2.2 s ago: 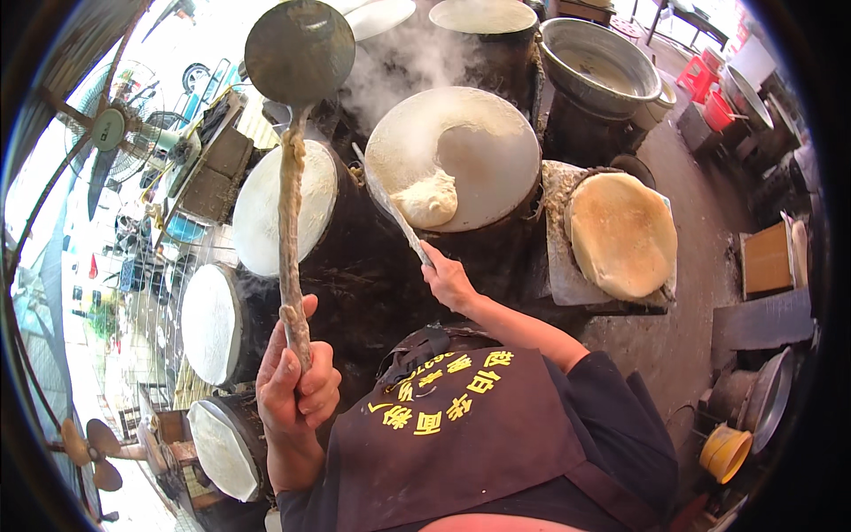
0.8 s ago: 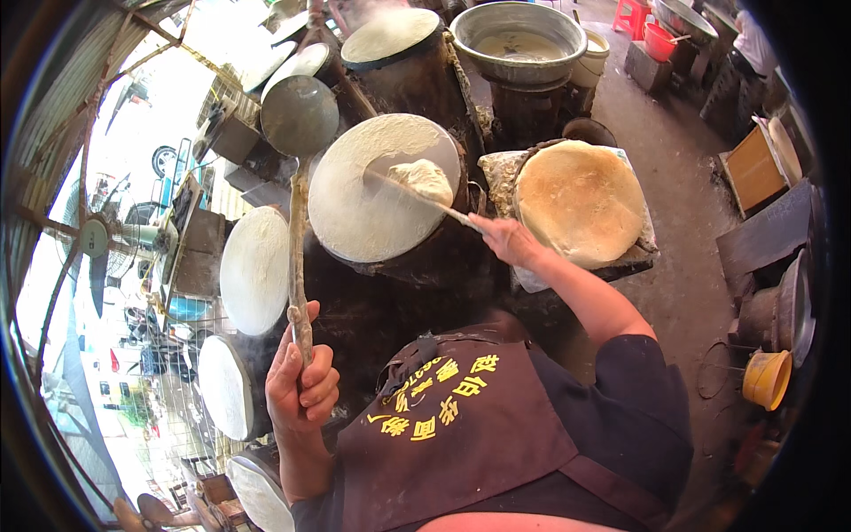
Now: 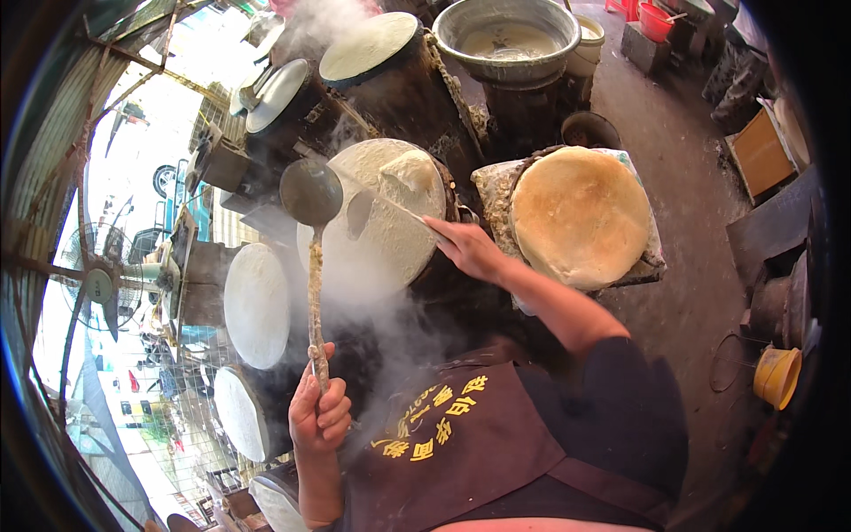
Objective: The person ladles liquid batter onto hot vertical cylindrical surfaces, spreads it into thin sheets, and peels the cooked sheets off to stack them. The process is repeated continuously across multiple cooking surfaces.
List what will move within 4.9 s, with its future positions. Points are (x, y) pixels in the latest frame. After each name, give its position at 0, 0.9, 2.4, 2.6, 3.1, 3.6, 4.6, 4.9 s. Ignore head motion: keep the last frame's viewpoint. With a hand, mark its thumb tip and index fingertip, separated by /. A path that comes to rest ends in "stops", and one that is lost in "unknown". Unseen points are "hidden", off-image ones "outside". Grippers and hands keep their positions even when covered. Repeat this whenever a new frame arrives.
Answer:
long-handled metal ladle: (315, 266) (349, 312) (327, 316) (306, 340) (315, 410) (309, 482) (347, 529) (347, 531)
long flat batter spreader: (392, 205) (419, 182) (416, 245) (376, 269) (350, 316) outside outside outside
thin round cooked sheet: (275, 505) (275, 505) (275, 505) (275, 505) (275, 505) (275, 505) (286, 512) (264, 525)
left hand: (308, 377)/(326, 346) (340, 376)/(355, 360) (322, 356)/(335, 340) (310, 422)/(311, 395) (331, 460)/(328, 441) (330, 508)/(337, 505) outside outside
right hand: (444, 242)/(430, 214) (445, 213)/(430, 189) (448, 287)/(434, 257) (441, 290)/(413, 277) (437, 354)/(411, 334) (354, 498)/(335, 503) (297, 509)/(298, 508) (249, 521)/(253, 520)

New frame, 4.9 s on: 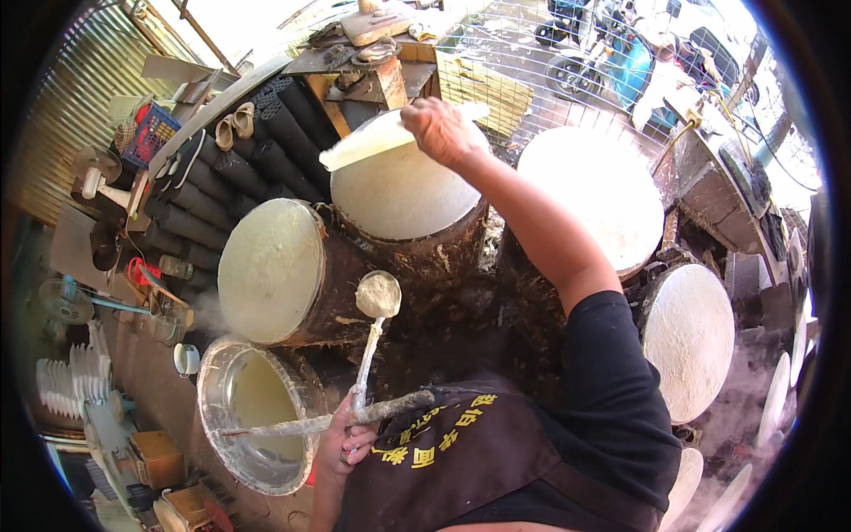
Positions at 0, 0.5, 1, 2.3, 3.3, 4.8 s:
long-handled metal ladle: (372, 339) (354, 338) (411, 393) (484, 488) (419, 167) (179, 220)
long flat batter spreader: (327, 422) (294, 401) (312, 401) (388, 495) (500, 236) (432, 165)
thin round cooked sheet: (392, 133) (458, 279) (542, 492) outside stops
left hand: (344, 406)/(358, 385) (313, 395)/(329, 375) (333, 399)/(354, 402) (412, 502)/(435, 489) (401, 238)/(399, 204) (188, 320)/(203, 291)
right hand: (411, 124)/(409, 128) (548, 314)/(563, 321) (565, 493)/(562, 492) outside (503, 311)/(514, 279) (444, 201)/(441, 181)

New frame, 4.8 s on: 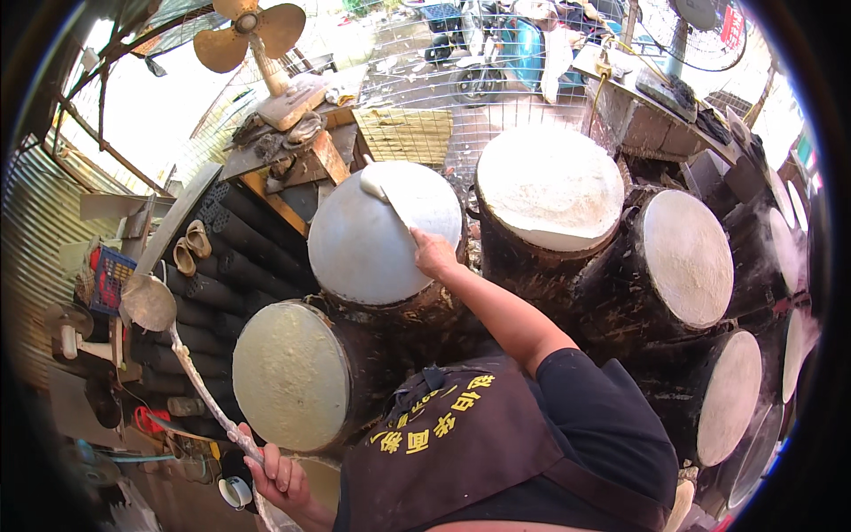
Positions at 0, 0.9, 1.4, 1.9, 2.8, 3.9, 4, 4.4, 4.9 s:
long-handled metal ladle: (186, 362) (196, 398) (220, 427) (232, 431) (241, 430) (254, 412) (254, 409) (233, 400) (248, 403)
long flat batter spreader: (402, 218) (367, 231) (375, 235) (376, 230) (399, 214) (419, 255) (453, 246) (357, 294) (427, 280)
left hand: (241, 458)/(241, 424) (258, 486)/(275, 482) (305, 505)/(328, 507) (329, 512)/(318, 479) (346, 514)/(333, 480) (355, 511)/(345, 470) (349, 507)/(341, 468) (305, 512)/(301, 469) (288, 504)/(292, 464)
right hand: (426, 247)/(415, 230) (412, 257)/(396, 248) (436, 239)/(416, 233) (440, 223)/(419, 219) (441, 206)/(426, 207) (493, 205)/(479, 215) (528, 205)/(511, 211) (411, 336)/(400, 315) (476, 321)/(465, 300)

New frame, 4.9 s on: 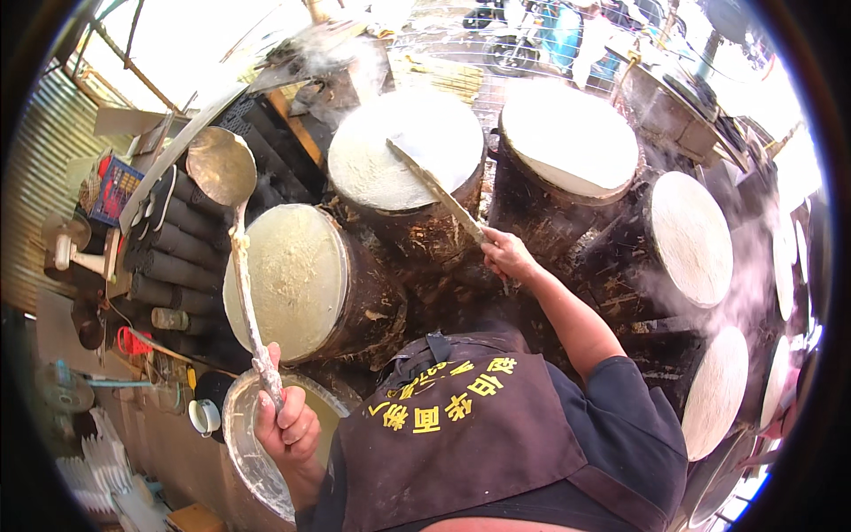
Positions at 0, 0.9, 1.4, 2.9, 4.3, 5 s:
long-handled metal ladle: (242, 266) (287, 212) (314, 191) (356, 200) (368, 212) (408, 208)
long flat batter spreader: (441, 197) (450, 165) (449, 119) (427, 143) (491, 164) (427, 215)
left hand: (256, 392)/(272, 348) (295, 353)/(312, 309) (312, 330)/(332, 290) (351, 325)/(370, 292) (365, 299)/(373, 276) (450, 232)/(448, 234)
right hand: (484, 245)/(475, 224) (503, 206)/(493, 191) (482, 151)/(475, 144) (477, 183)/(462, 165) (524, 199)/(505, 178) (473, 286)/(465, 257)

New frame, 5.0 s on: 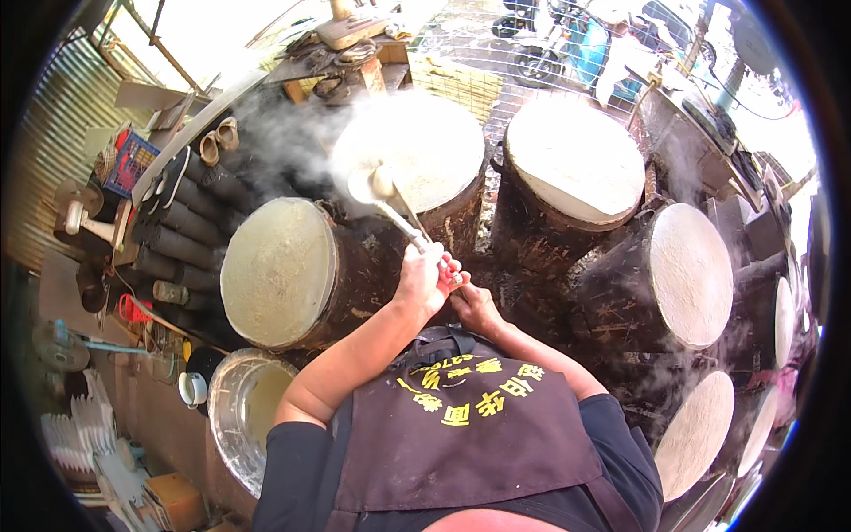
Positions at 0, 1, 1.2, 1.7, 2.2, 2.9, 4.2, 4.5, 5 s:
long-handled metal ladle: (395, 217) (233, 351) (242, 361) (249, 329) (403, 253) (420, 217) (546, 366) (613, 426) (602, 448)
long flat batter spreader: (419, 223) (312, 281) (305, 279) (349, 310) (292, 320) (362, 306) (427, 397) (504, 465) (499, 498)
thin round cooked sheet: (574, 160) (574, 160) (574, 160) (574, 160) (574, 160) (585, 157) (576, 467) outside (572, 530)
left hand: (434, 245)/(432, 246) (255, 426)/(259, 396) (264, 434)/(270, 406) (260, 406)/(262, 383) (347, 310)/(367, 309) (374, 292)/(388, 273) (436, 380)/(421, 411) (515, 441)/(495, 484) (503, 486)/(499, 508)
right hand: (457, 298)/(452, 269) (387, 306)/(361, 294) (375, 298)/(345, 289) (442, 330)/(411, 322) (380, 351)/(365, 324) (582, 167)/(571, 157) (580, 476)/(598, 466) outside outside

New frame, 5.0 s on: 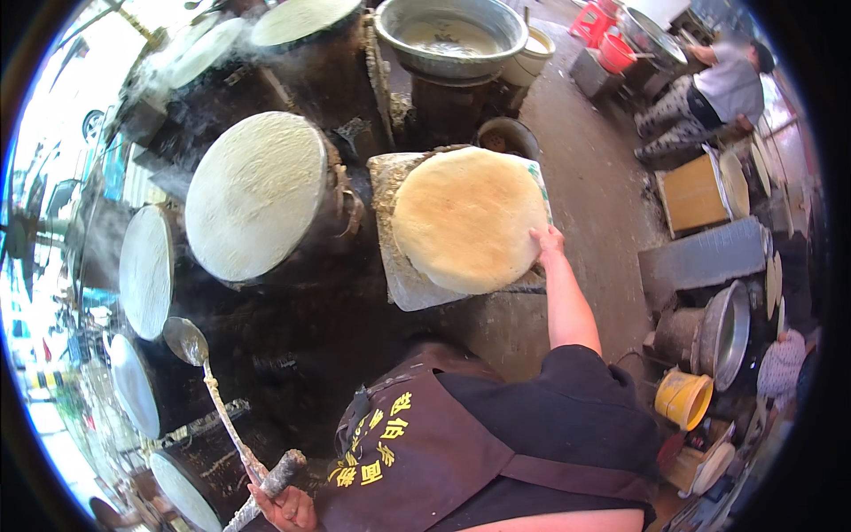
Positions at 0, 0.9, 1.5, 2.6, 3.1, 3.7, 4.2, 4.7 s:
long-handled metal ladle: (218, 402) outside (471, 520) outside outside outside (124, 407) (111, 381)
long flat batter spreader: (263, 495) outside (324, 518) (355, 528) outside (226, 488) (140, 367) (140, 347)
thin round cooked sheet: (469, 219) (385, 246) stops
left hand: (253, 493)/(271, 494) outside (494, 513)/(484, 517) outside outside outside (145, 432)/(145, 422) (132, 413)/(120, 405)
right hand: (529, 231)/(538, 222) (355, 509)/(336, 517) (359, 493)/(341, 496) (353, 485)/(345, 492) outside (267, 465)/(248, 467) (179, 364)/(160, 360) (182, 357)/(165, 348)

